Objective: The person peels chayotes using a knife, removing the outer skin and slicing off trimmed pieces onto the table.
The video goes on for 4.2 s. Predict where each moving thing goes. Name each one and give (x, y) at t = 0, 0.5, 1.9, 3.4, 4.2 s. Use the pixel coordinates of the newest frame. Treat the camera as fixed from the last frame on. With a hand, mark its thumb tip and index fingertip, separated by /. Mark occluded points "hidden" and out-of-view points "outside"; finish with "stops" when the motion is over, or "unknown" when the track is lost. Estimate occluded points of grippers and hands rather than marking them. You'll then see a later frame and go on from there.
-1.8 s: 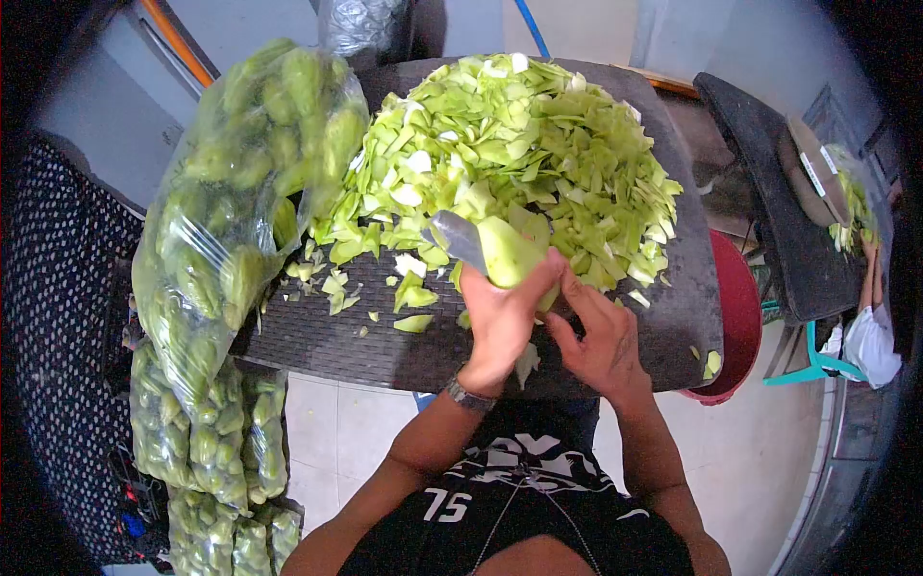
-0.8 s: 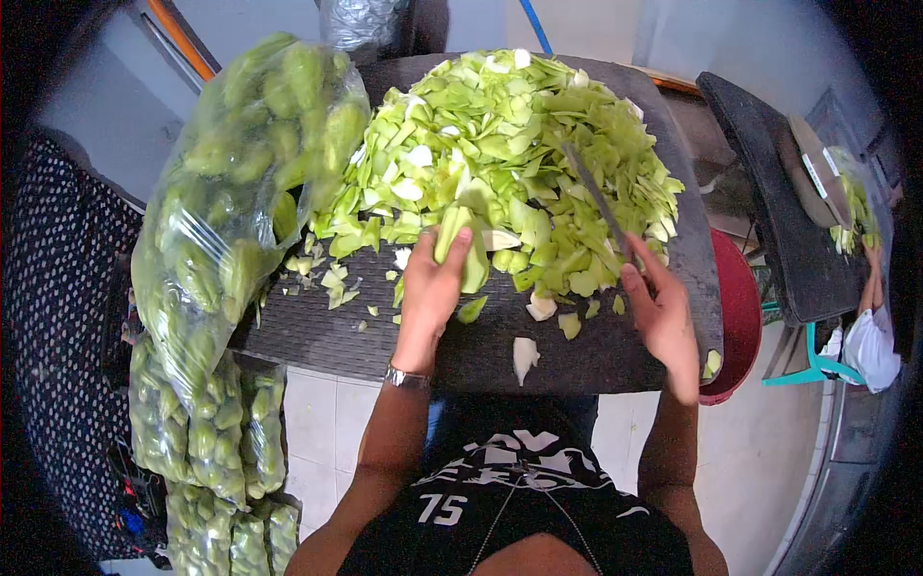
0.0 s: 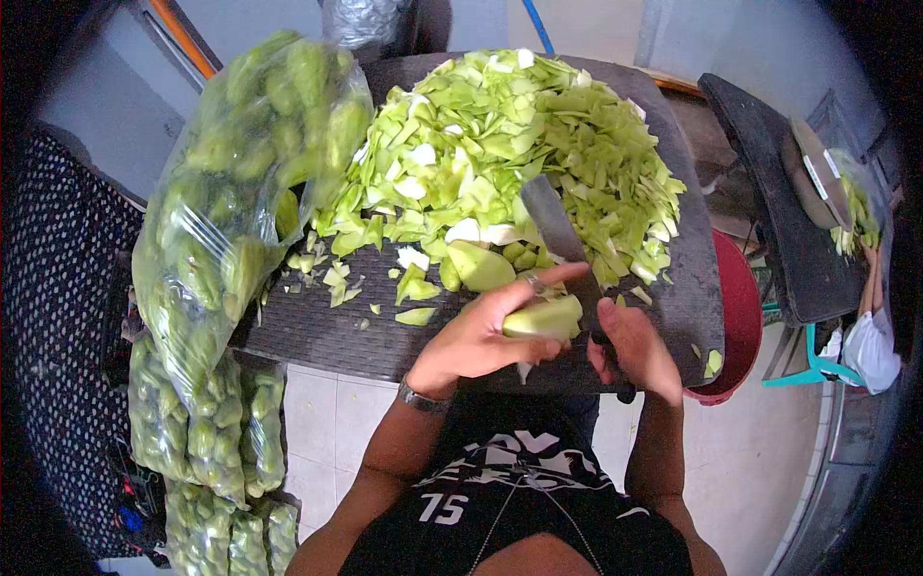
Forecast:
large kitchen knife with black handle: (573, 271) (567, 275) (520, 301) (589, 301) (581, 283)
peeled chayote half: (544, 318) (519, 322) (520, 257) (478, 251) (470, 272)
left hand: (554, 354)/(574, 271) (548, 359)/(564, 292) (484, 219)/(511, 223) (456, 212)/(475, 213) (481, 277)/(466, 222)
right hand: (601, 300)/(572, 324) (581, 312)/(611, 268) (519, 338)/(566, 240) (608, 278)/(558, 323) (586, 319)/(610, 281)

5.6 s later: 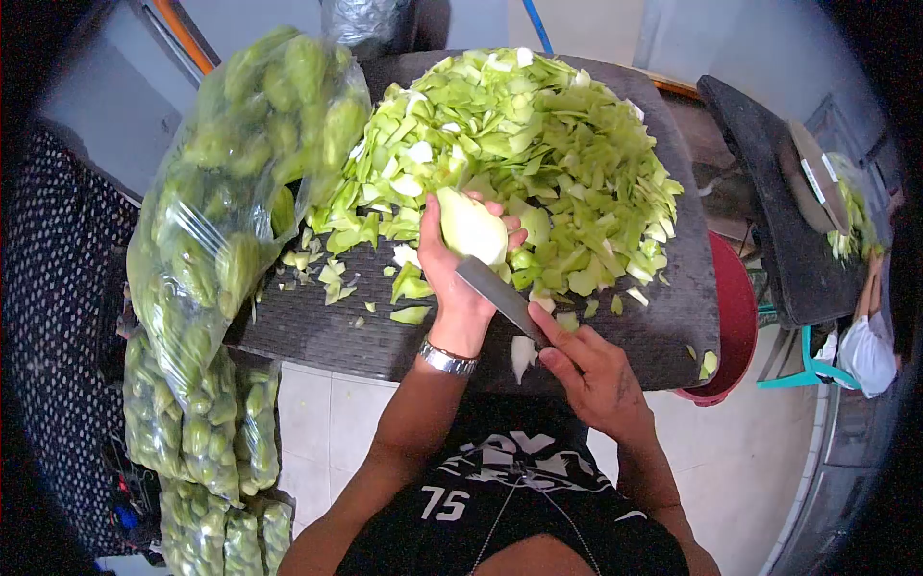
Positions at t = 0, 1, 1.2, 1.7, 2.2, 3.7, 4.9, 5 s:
large kitchen knife with black handle: (525, 318) (520, 311) (580, 326) (553, 321) (552, 322) (544, 339) (537, 308) (541, 308)
peeled chayote half: (472, 229) (468, 243) (436, 230) (482, 246) (493, 256) (503, 248) (514, 293) (513, 294)
left hand: (424, 198)/(473, 199) (418, 214)/(457, 211) (391, 196)/(431, 193) (444, 201)/(485, 207) (459, 210)/(507, 222) (449, 221)/(509, 221) (461, 240)/(538, 259) (464, 244)/(534, 261)
right hand: (546, 356)/(539, 307) (546, 354)/(542, 310) (600, 345)/(567, 350) (558, 348)/(564, 288) (557, 348)/(561, 292) (554, 367)/(547, 314) (584, 338)/(551, 312) (589, 330)/(557, 305)

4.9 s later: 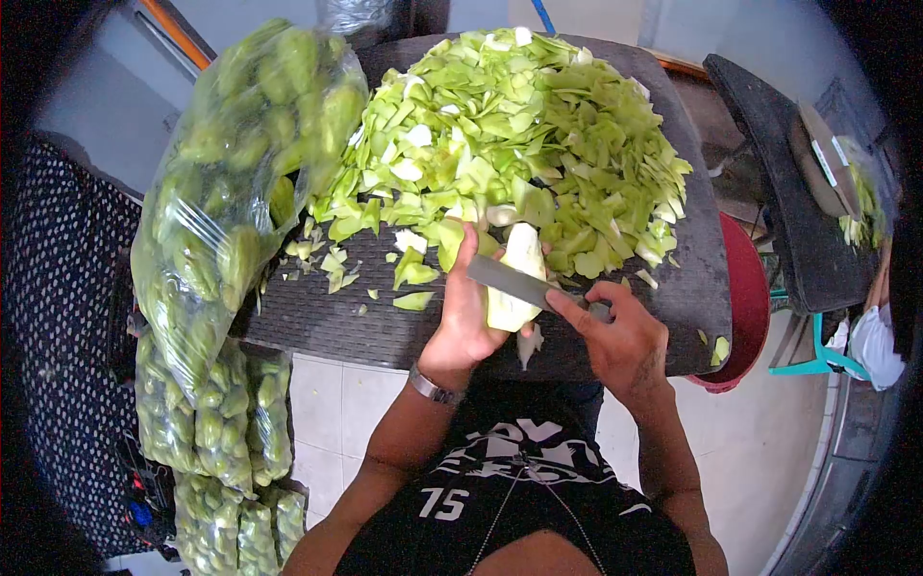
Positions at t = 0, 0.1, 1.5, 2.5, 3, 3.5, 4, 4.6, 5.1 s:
large kitchen knife with black handle: (541, 292) (545, 292) (635, 298) (578, 262) (531, 288) (522, 287) (602, 275) (529, 313) (530, 312)
peeled chayote half: hidden hidden (482, 259) (509, 261) (515, 237) (528, 250) (492, 250) (474, 234) (490, 243)
left hand: (460, 223)/(541, 241) (464, 227)/(537, 243) (479, 284)/(495, 233) (498, 226)/(511, 228) (487, 210)/(515, 208) (489, 231)/(519, 217) (460, 218)/(493, 213) (427, 206)/(473, 204) (442, 214)/(487, 214)
right hand: (590, 322)/(555, 296) (596, 314)/(561, 288) (641, 284)/(615, 276) (551, 271)/(543, 275) (521, 325)/(565, 237) (525, 313)/(557, 224) (611, 247)/(566, 266) (531, 333)/(561, 334) (530, 335)/(563, 334)

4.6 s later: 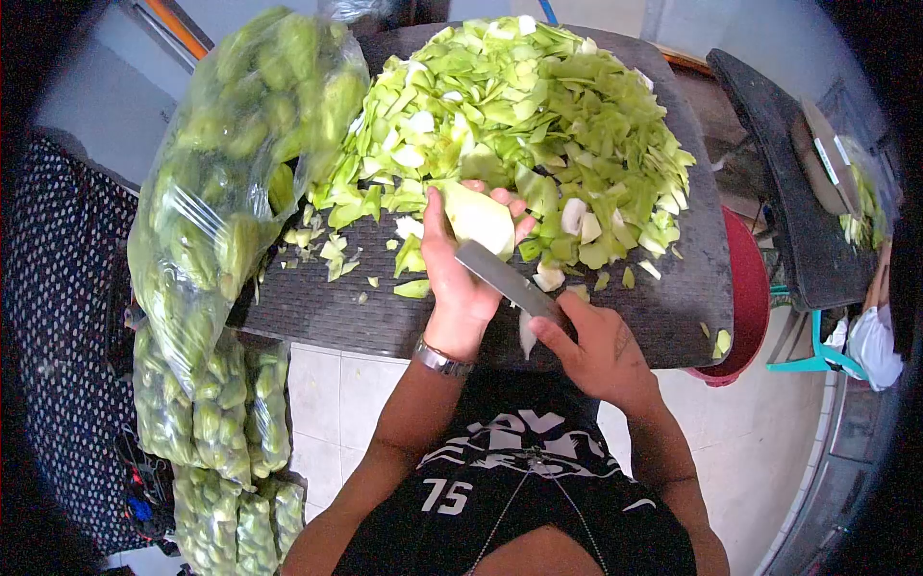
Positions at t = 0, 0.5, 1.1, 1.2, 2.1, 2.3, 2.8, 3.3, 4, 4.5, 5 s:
large kitchen knife with black handle: (534, 301) (535, 301) (529, 300) (532, 306) (534, 305) (577, 303) (636, 279) (557, 294) (555, 299) (596, 294) (602, 293)
peeled chayote half: (479, 220) (495, 229) (507, 246) (488, 238) (464, 227) (446, 217) (481, 238) (480, 223) (495, 227) (506, 243) (490, 232)
left hand: (431, 192)/(477, 190) (446, 200)/(492, 199) (445, 218)/(502, 218) (433, 213)/(488, 212) (411, 204)/(451, 201) (405, 182)/(442, 184) (454, 200)/(488, 205) (437, 188)/(480, 187) (463, 189)/(518, 197) (474, 201)/(522, 211) (459, 193)/(496, 199)
right hand: (536, 322)/(565, 323) (535, 323)/(567, 323) (534, 324)/(568, 324) (536, 332)/(572, 333) (543, 329)/(571, 336) (596, 315)/(595, 324) (656, 302)/(613, 296) (570, 313)/(566, 255) (570, 319)/(560, 263) (600, 282)/(579, 243) (603, 290)/(607, 245)

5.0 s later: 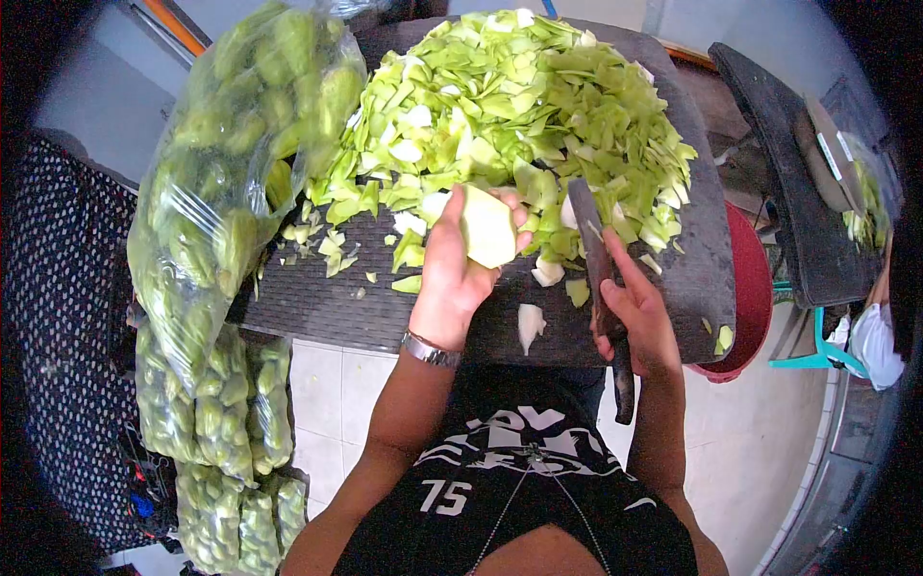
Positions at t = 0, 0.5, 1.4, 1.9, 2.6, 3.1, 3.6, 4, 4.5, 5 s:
large kitchen knife with black handle: (601, 288) (595, 317) (585, 297) (584, 297) (583, 298) (583, 294) (585, 294) (632, 267) (566, 267) (552, 281)
peeled chayote half: (487, 226) (631, 169) hidden hidden hidden hidden hidden hidden hidden hidden
whole green chayote: hidden hidden hidden hidden hidden hidden (303, 150) (440, 201) (518, 284) (537, 258)
left hand: (456, 187)/(493, 193) (641, 170)/(632, 154) (379, 145)/(411, 147) (298, 164)/(290, 159) (296, 159)/(290, 162) (290, 165)/(281, 164) (319, 157)/(282, 128) (397, 185)/(426, 177) (499, 245)/(524, 230) (534, 263)/(543, 237)
right hand: (602, 285)/(607, 239) (586, 298)/(585, 265) (577, 298)/(582, 254) (579, 301)/(587, 256) (578, 304)/(585, 258) (580, 302)/(586, 254) (582, 303)/(579, 278) (632, 268)/(609, 234) (552, 306)/(586, 208) (554, 318)/(574, 202)

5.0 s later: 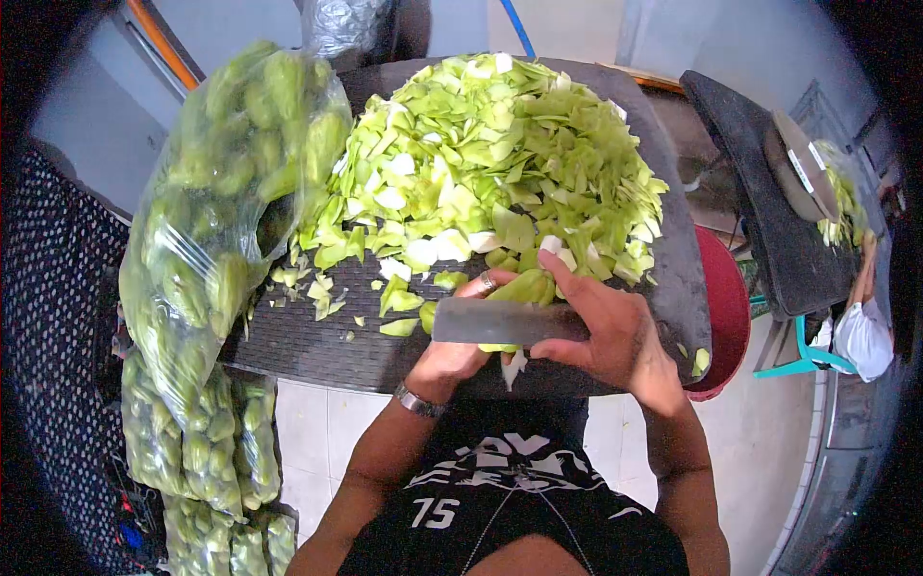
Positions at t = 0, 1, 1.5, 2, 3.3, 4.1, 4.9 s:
large kitchen knife with black handle: (531, 324) (517, 343) (512, 321) (555, 262) (559, 320) (559, 305) (510, 345)
whole green chayote: (516, 302) (516, 322) (521, 347) (479, 316) (494, 289) (499, 292) (505, 284)
left hand: (515, 307)/(522, 281) (522, 369)/(515, 322) (525, 380)/(509, 331) (430, 271)/(487, 276) (464, 267)/(506, 261) (478, 238)/(504, 240) (477, 245)/(514, 258)
right hand: (534, 357)/(550, 251) (519, 377)/(523, 288) (524, 346)/(525, 311) (569, 270)/(575, 260) (556, 331)/(534, 328) (551, 342)/(567, 277) (524, 377)/(512, 330)

